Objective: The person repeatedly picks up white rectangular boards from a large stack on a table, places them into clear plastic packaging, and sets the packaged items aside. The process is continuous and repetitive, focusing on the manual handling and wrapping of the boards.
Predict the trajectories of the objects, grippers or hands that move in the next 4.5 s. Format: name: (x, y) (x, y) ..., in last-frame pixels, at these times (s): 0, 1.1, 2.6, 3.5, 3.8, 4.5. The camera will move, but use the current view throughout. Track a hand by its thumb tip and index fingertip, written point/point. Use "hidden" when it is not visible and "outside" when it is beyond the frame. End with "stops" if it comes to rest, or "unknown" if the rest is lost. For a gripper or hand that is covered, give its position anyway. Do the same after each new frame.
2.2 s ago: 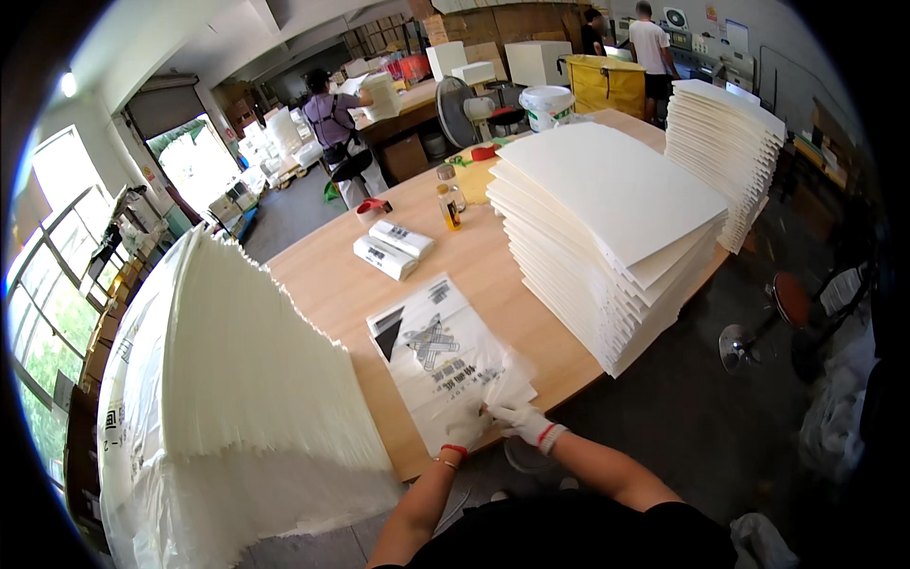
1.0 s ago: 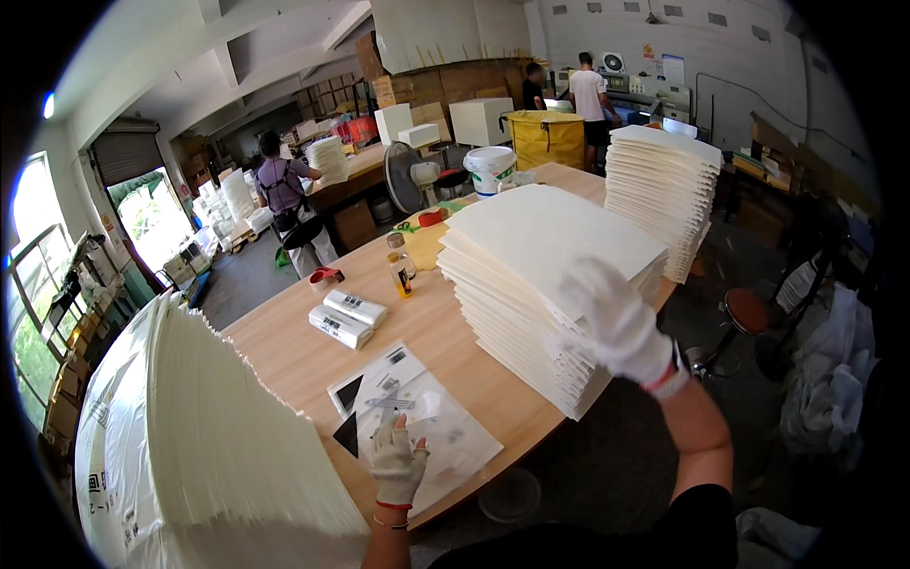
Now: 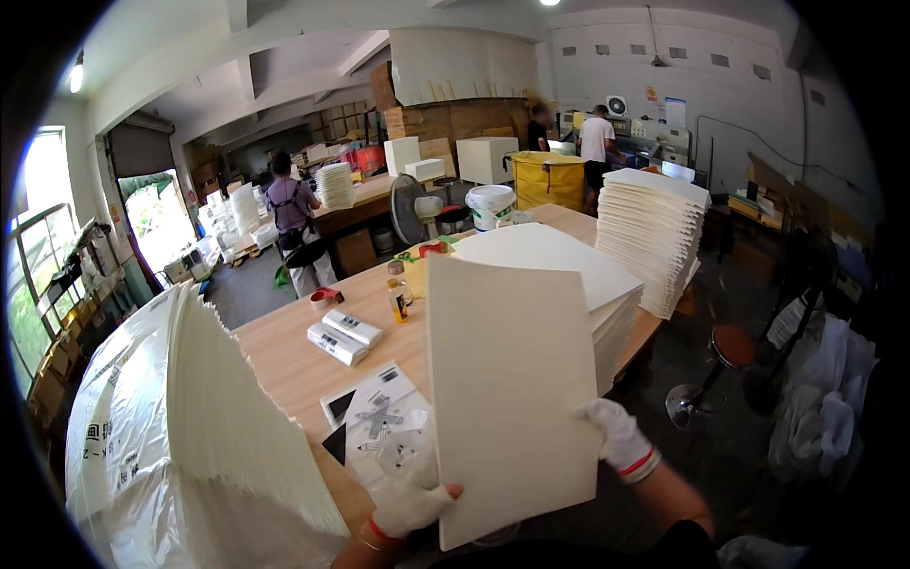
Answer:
clear printed plastic bag: (390, 434) (391, 437) (429, 465) (115, 446) (120, 399) (120, 399)
white rectangular board: (512, 391) (443, 490) (428, 463) (115, 424) (126, 387) (126, 387)
clear printed plastic bag: hidden (360, 398) (360, 398) (360, 398) (360, 398) (397, 434)
left hand: (464, 485)/(451, 431) (449, 482)/(447, 468) (426, 510)/(425, 506) unknown
right hand: (592, 406)/(575, 404) (469, 457)/(480, 447) (505, 488)/(493, 489) (200, 506)/(158, 476) (394, 564)/(371, 559) (466, 514)/(461, 515)

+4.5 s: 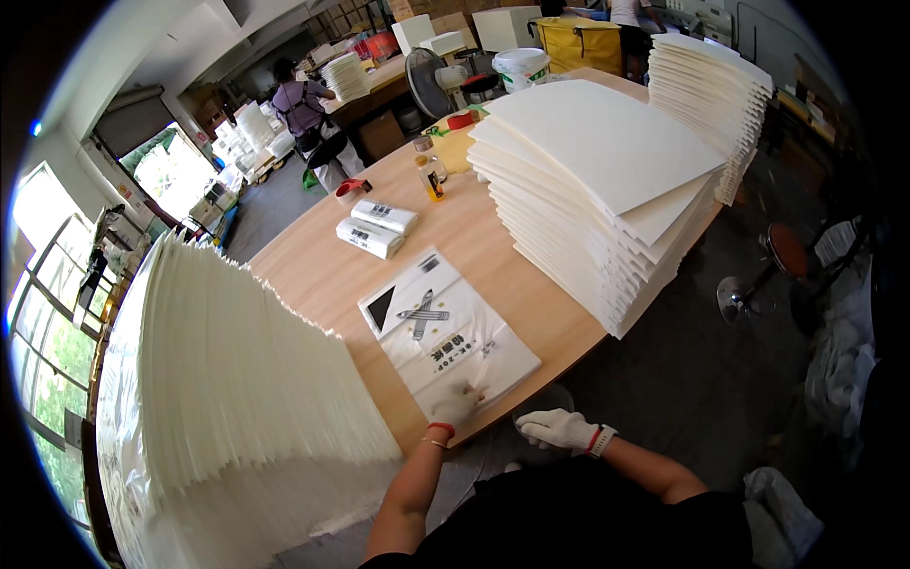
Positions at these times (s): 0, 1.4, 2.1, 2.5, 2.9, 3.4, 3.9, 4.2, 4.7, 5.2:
clear printed plastic bag: (445, 339) (447, 351) (429, 370) (429, 370) (430, 347) (437, 343) (463, 359) (490, 406) (485, 379) (188, 401)
white rectangular board: (604, 142) (605, 132) (601, 298) (619, 252) (522, 370) (489, 395) (494, 396) (493, 405) (483, 370) (170, 356)
left hand: (474, 393)/(474, 394) (464, 347)/(443, 321) (527, 372)/(537, 321) (591, 393)/(566, 353) (474, 355)/(460, 334) (491, 390)/(490, 373) (452, 436)/(445, 433) (474, 482)/(472, 479) (472, 464)/(478, 465) unknown
right hand: (525, 426)/(519, 424) (610, 216)/(604, 157) (705, 278)/(688, 278) (586, 375)/(598, 330) (575, 396)/(574, 386) (513, 338)/(522, 320) (548, 392)/(545, 363) (577, 457)/(572, 442) (594, 407)/(588, 397) (353, 330)/(314, 312)

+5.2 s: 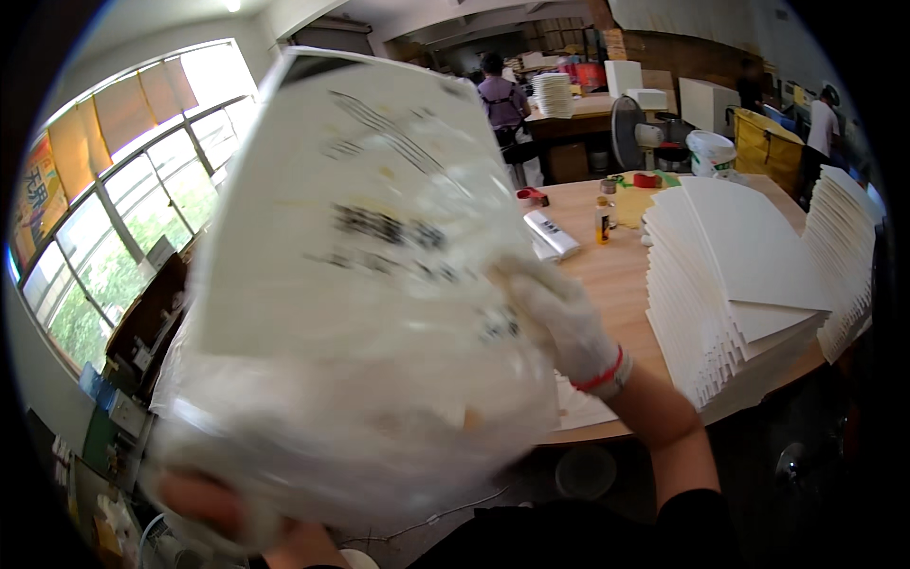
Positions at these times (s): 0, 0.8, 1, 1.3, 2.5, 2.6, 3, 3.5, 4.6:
clear printed plastic bag: (363, 270) (256, 262) stops
white rectangular board: (363, 235) (264, 252) stops
clear printed plastic bag: (580, 405) (580, 405) (554, 343) (559, 344) (549, 335) (557, 353) (551, 342) (551, 342) (539, 350)
white rectangular board: (754, 242) (754, 242) (754, 242) (754, 242) (754, 242) (754, 242) (743, 240) (676, 358) (555, 414)
left hand: (203, 463)/(213, 431) (535, 445)/(540, 430) (545, 430)/(554, 419) (539, 414)/(538, 417) (556, 362)/(552, 342) (557, 361)/(555, 335) (639, 381)/(656, 352) (599, 421)/(619, 371) (561, 419)/(570, 399)
right hand: (522, 284)/(494, 262) (602, 402)/(589, 402) (637, 432)/(624, 431) (598, 439)/(588, 441) (581, 399)/(576, 380) (693, 311)/(695, 276) (725, 279)/(724, 267) (742, 409)/(736, 396) (604, 381)/(617, 367)

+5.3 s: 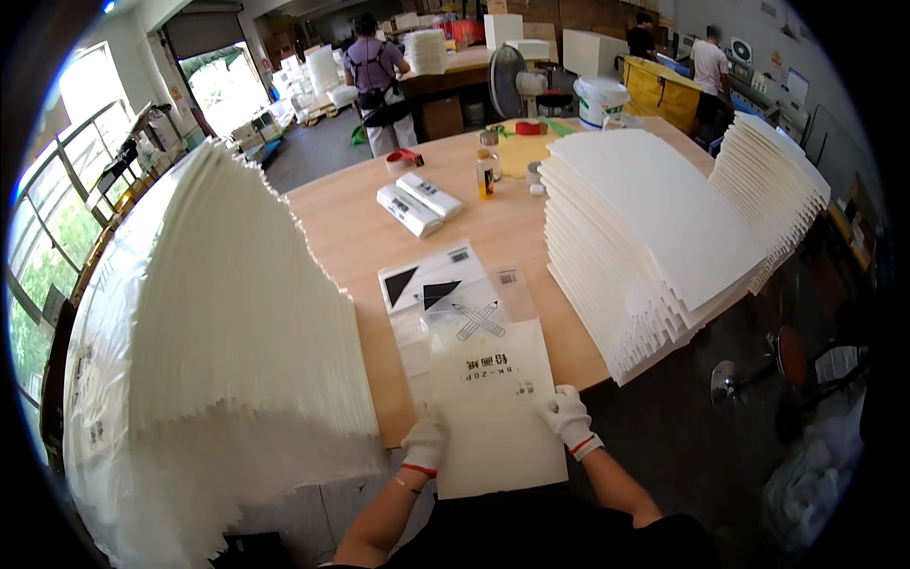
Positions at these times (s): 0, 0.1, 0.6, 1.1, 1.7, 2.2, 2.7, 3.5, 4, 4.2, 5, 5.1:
clear printed plastic bag: (481, 356) (484, 381) (508, 386) (477, 354) (105, 378) (97, 302) stops
white rectangular board: (495, 410) (495, 410) (508, 376) (475, 344) (103, 342) (101, 288) stops
clear printed plastic bag: (419, 277) (419, 277) (419, 277) (419, 277) (419, 277) (419, 277) (419, 277) (419, 277) (460, 331) (459, 329) (460, 328) (466, 323)
left hand: (443, 427)/(430, 407) (450, 457)/(440, 440) (455, 479)/(459, 474) (489, 498)/(496, 486) unknown
right hand: (545, 407)/(553, 404) (552, 436)/(560, 432) (580, 463)/(587, 465) (525, 405)/(514, 394) (96, 319)/(144, 325) (154, 233)/(140, 210) (163, 203)/(151, 199) (497, 465)/(494, 461) (533, 454)/(528, 452) (514, 426)/(506, 427) (469, 388)/(473, 374) (471, 384)/(475, 373)

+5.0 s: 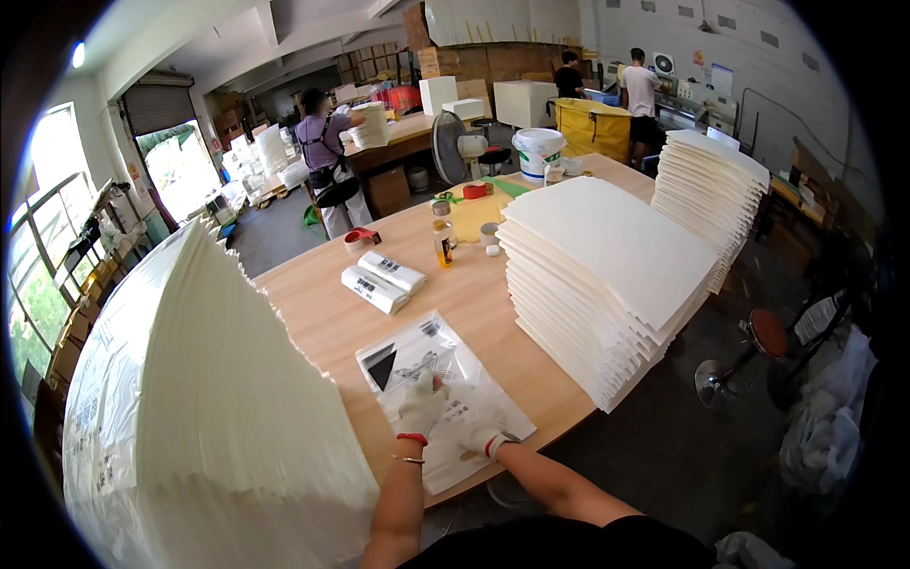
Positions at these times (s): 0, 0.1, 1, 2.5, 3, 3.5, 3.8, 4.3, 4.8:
clear printed plastic bag: (444, 395) (449, 389) (454, 404) (447, 392) (476, 436) (485, 442) (478, 426) (91, 342) (105, 376)
white rectangular board: (614, 245) (614, 245) (617, 342) (493, 450) (490, 457) (483, 434) (475, 420) (83, 307) (109, 360)
left hand: (449, 390)/(444, 386) (455, 389)/(447, 375) (584, 384)/(596, 368) (454, 437)/(453, 424) (464, 506)/(460, 502) (470, 527)/(470, 525) (509, 491)/(501, 489) unknown
right hand: (462, 449)/(463, 436) (464, 444)/(465, 434) (654, 426)/(651, 398) (522, 406)/(526, 390) (561, 476)/(553, 452) (586, 484)/(578, 467) (537, 460)/(526, 458) (151, 373)/(149, 362) (411, 412)/(384, 422)

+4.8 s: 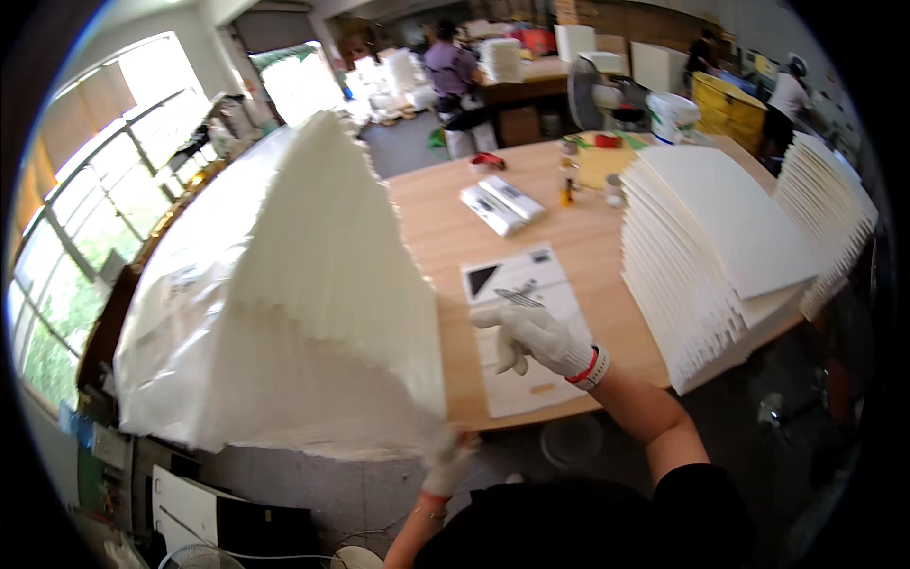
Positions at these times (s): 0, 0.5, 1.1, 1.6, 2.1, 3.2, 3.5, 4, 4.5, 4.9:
clear printed plastic bag: (526, 313) (539, 325) (538, 324) (542, 322) (545, 325) (545, 325) (523, 320) (549, 321) (553, 370) (560, 375)
white rectangular board: (728, 216) (728, 216) (728, 216) (728, 216) (744, 218) (688, 341) (587, 360) (557, 400) (554, 401) (558, 369)
left hand: (468, 433)/(464, 428) (539, 397)/(541, 391) (514, 337)/(515, 340) (550, 316)/(545, 305) (587, 342)/(585, 316) (541, 333)/(531, 304) (541, 311)/(542, 301) (557, 385)/(564, 367) (500, 440)/(499, 429) (500, 464)/(500, 461)
right hand: (514, 312)/(482, 318) (627, 421)/(614, 422) (561, 371)/(567, 371) (536, 378)/(541, 366) (748, 287)/(767, 238) (655, 409)/(670, 381) (621, 424)/(622, 402) (600, 361)/(618, 345) (608, 436)/(613, 415) (624, 447)/(626, 430)

